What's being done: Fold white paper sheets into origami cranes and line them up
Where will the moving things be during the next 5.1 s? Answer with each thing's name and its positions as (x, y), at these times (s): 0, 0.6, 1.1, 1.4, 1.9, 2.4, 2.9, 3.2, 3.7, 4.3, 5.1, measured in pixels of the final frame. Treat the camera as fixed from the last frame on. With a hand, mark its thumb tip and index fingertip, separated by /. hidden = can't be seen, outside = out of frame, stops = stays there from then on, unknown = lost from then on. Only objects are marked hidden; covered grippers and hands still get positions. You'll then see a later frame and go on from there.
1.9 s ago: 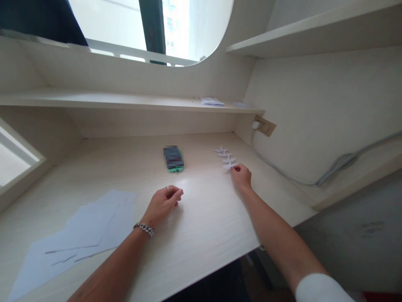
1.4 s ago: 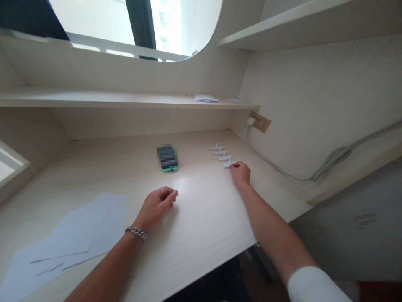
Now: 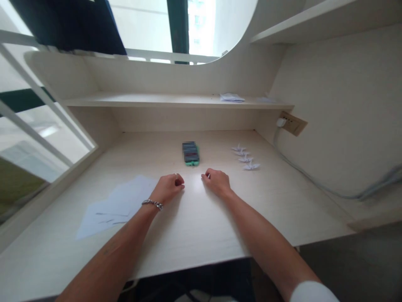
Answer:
white square paper sheet: (117, 200) (124, 206) (123, 204) (127, 198) (189, 190) (202, 190) (202, 194) (199, 195) (200, 190) (199, 185) (199, 185)
left hand: (184, 186)/(184, 187) (125, 208)/(111, 204) (123, 207)/(110, 201) (114, 196)/(111, 198) (177, 194)/(173, 194) (192, 202)/(197, 203) (193, 206)/(198, 206) (193, 208)/(199, 207) (193, 194)/(194, 197) (192, 190)/(187, 189) (192, 191)/(186, 191)
right hand: (204, 175)/(207, 178) (205, 183)/(206, 184) (205, 184)/(206, 185) (203, 181)/(204, 184) (197, 182)/(200, 184) (207, 182)/(208, 186) (212, 184)/(211, 185) (206, 206)/(205, 198) (211, 193)/(209, 194) (209, 189)/(213, 186) (210, 188)/(213, 191)

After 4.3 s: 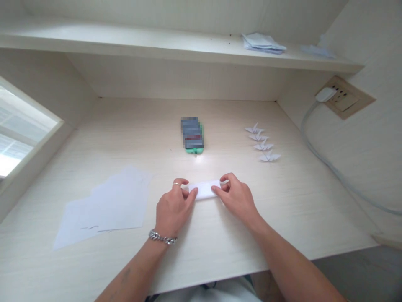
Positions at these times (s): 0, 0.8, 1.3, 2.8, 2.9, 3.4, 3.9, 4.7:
right hand: (215, 188)/(220, 183) (216, 186)/(221, 189) (216, 186)/(221, 189) (216, 186)/(221, 190) (216, 186)/(221, 190) (216, 186)/(221, 189) (216, 186)/(220, 189) (216, 187)/(212, 188)

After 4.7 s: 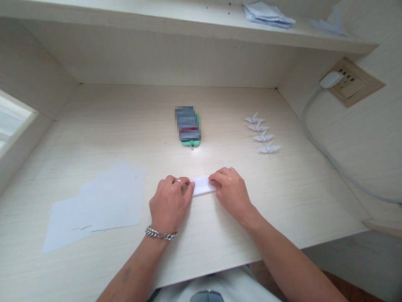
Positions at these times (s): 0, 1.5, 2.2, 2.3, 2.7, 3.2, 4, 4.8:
white square paper sheet: (202, 185) (203, 188) (205, 191) (205, 190) (207, 190) (213, 190) (194, 179) (196, 188)
left hand: (191, 183)/(189, 186) (203, 214)/(206, 195) (196, 216)/(198, 200) (197, 216)/(199, 200) (196, 205)/(193, 208) (204, 202)/(205, 202) (187, 175)/(185, 177) (187, 182)/(186, 184)
right hand: (214, 181)/(209, 182) (207, 214)/(204, 195) (197, 223)/(196, 199) (201, 222)/(200, 198) (224, 208)/(221, 192) (224, 209)/(220, 193) (203, 172)/(205, 176) (207, 179)/(208, 185)

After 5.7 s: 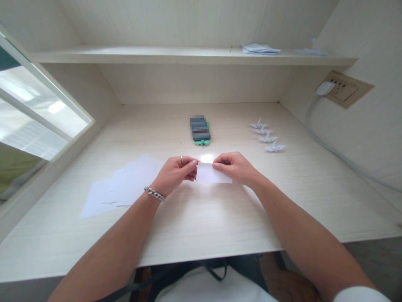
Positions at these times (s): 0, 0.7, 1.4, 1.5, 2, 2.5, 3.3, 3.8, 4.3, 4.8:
white square paper sheet: (212, 173) (211, 174) (206, 171) (204, 178) (207, 170) (206, 169) (197, 175) (196, 179) stops
left hand: (201, 163)/(200, 168) (202, 166)/(202, 169) (198, 165)/(198, 168) (201, 169)/(201, 173) (191, 165)/(191, 170) (202, 166)/(200, 169) (202, 167)/(200, 167) (202, 168)/(203, 166) (201, 167)/(203, 168) (201, 169)/(203, 171)
right hand: (215, 166)/(213, 170) (214, 167)/(213, 171) (216, 161)/(217, 166) (213, 166)/(212, 171) (219, 159)/(219, 164) (215, 155)/(214, 160) (206, 171)/(204, 168) (208, 169)/(205, 165) (210, 168)/(205, 163) (208, 166)/(203, 166)

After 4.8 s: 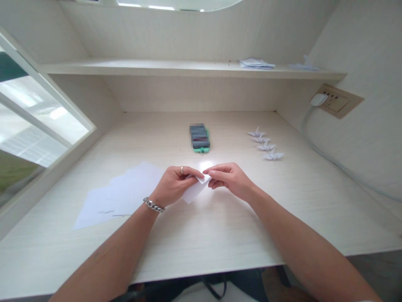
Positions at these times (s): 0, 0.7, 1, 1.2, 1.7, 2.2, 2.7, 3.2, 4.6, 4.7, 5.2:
left hand: (201, 178)/(202, 180) (196, 178)/(202, 171) (197, 177)/(201, 174) (195, 175)/(200, 173) (202, 179)/(201, 177) (201, 176)/(201, 174) (201, 176)/(200, 177) (201, 177)/(201, 179) (203, 178)/(201, 184) (201, 177)/(199, 181) (200, 175)/(198, 179)
right hand: (208, 175)/(203, 175) (206, 179)/(203, 175) (205, 179)/(202, 175) (204, 178)/(202, 174) (202, 180)/(199, 179) (203, 178)/(202, 174) (202, 180)/(203, 174) (201, 179)/(200, 177) (203, 179)/(204, 185) (203, 177)/(205, 182) (204, 178)/(203, 179)

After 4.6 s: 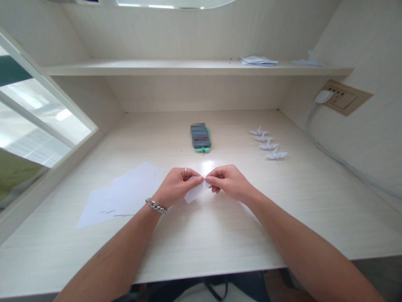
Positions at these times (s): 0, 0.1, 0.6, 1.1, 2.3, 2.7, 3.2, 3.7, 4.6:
white square paper sheet: (197, 190) (196, 187) (195, 184) (196, 185) (199, 187) (196, 181) (199, 186) (198, 173) (203, 173)
left hand: (204, 178)/(202, 184) (203, 176)/(201, 181) (201, 174)/(199, 179) (202, 175)/(200, 180) (204, 176)/(202, 182) (198, 171)/(195, 177) (203, 174)/(201, 181) (189, 161)/(193, 162) (202, 176)/(199, 175)
right hand: (205, 179)/(205, 185) (205, 177)/(206, 182) (205, 178)/(205, 178) (206, 175)/(207, 181) (205, 178)/(207, 183) (210, 177)/(211, 180) (206, 178)/(206, 182) (213, 171)/(217, 176) (211, 176)/(208, 170)

